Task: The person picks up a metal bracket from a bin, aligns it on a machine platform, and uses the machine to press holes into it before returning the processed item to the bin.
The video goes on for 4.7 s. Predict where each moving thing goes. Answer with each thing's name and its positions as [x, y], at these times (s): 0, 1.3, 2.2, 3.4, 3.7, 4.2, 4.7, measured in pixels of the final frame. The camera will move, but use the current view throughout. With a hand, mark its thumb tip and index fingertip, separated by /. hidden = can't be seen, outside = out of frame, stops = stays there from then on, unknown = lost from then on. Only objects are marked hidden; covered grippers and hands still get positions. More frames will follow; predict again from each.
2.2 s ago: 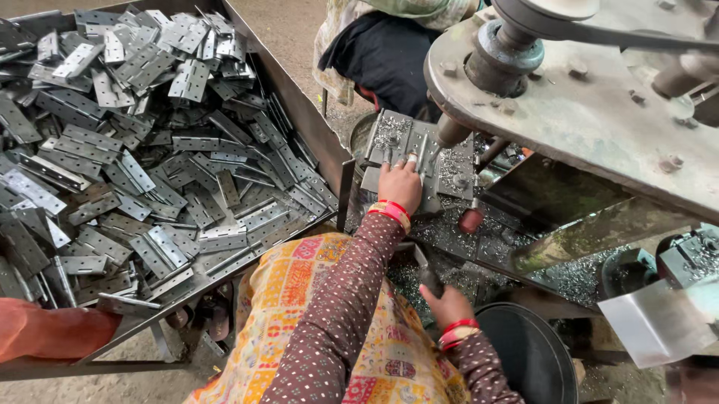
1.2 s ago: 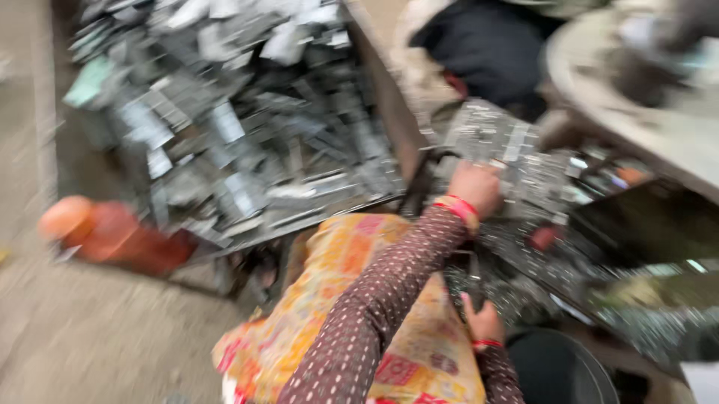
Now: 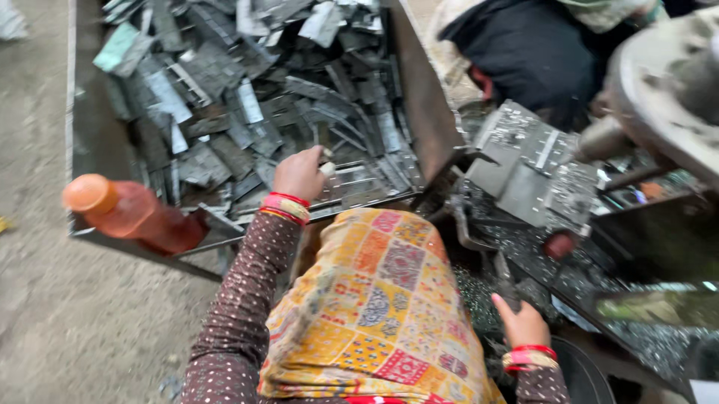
black-handled machine lever: [508, 292] [503, 295] [478, 304] [481, 305] [495, 300] [486, 305] [510, 291]
perforated steel hinge: [322, 164] [534, 182] [537, 182] [541, 171] [542, 166] [548, 155] [546, 233]
left hand: [328, 166]/[325, 151] [528, 201]/[521, 190] [522, 200]/[517, 196] [522, 192]/[518, 189] [519, 194]/[515, 195] [528, 182]/[522, 184] [524, 248]/[532, 230]
right hand: [494, 296]/[503, 313] [492, 302]/[506, 311] [470, 303]/[484, 313] [474, 307]/[485, 320] [485, 301]/[501, 318] [476, 305]/[488, 317] [496, 298]/[510, 307]

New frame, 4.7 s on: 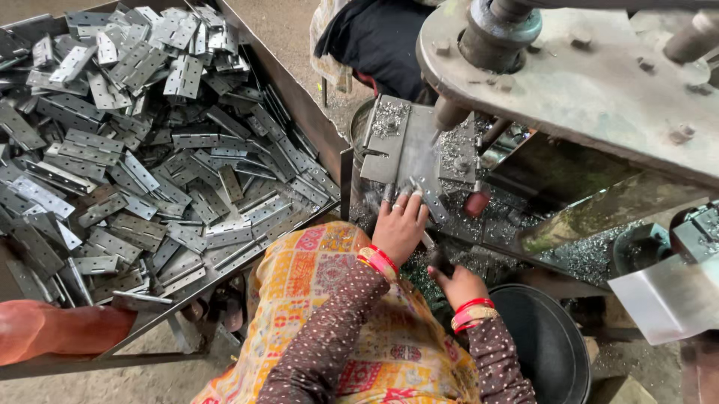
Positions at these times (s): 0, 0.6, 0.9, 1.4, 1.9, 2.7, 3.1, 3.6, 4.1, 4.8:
black-handled machine lever: [440, 261] [440, 266] [441, 266] [429, 279] [428, 285] [435, 270] [427, 286] [444, 270] [461, 253] [442, 264]
perforated steel hinge: [425, 202] [399, 166] [418, 163] [416, 159] [418, 156] [416, 141] [418, 138] stops
perforated steel hinge: hidden hidden hidden hidden hidden hidden hidden hidden [150, 223] [241, 216]
left hand: [421, 220]/[422, 203] [407, 192]/[400, 169] [417, 182]/[412, 175] [414, 184]/[409, 178] [415, 184]/[410, 178] [411, 172]/[409, 169] [414, 171]/[413, 171] [268, 229]/[263, 218] [179, 220]/[161, 214] [237, 227]/[229, 212]
right hand: [429, 272]/[447, 275] [429, 271]/[447, 279] [429, 272]/[449, 280] [422, 283]/[442, 289] [418, 290]/[433, 297] [424, 276]/[439, 284] [418, 286]/[434, 294] unknown

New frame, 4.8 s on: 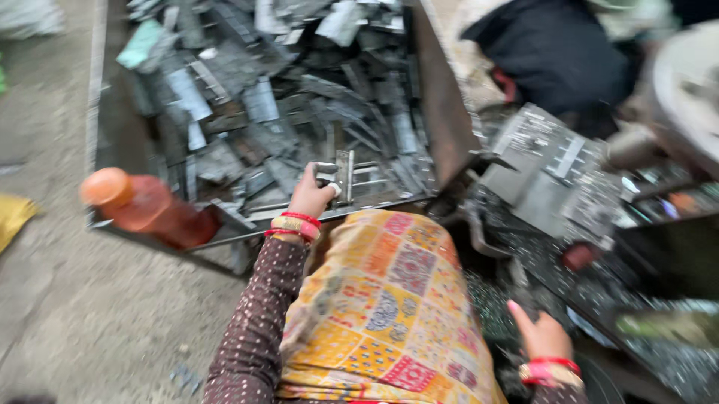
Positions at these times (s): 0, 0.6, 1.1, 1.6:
black-handled machine lever: [524, 301] [516, 305] [517, 306] [493, 314]
perforated steel hinge: [343, 177] [539, 209] [545, 191] [551, 191]
left hand: [336, 187]/[332, 170] [517, 226]/[511, 201] [534, 217]/[531, 209] [535, 217]/[532, 210]
right hand: [511, 303]/[525, 328] [504, 308]/[520, 324] [503, 307]/[519, 320] [484, 316]/[497, 328]

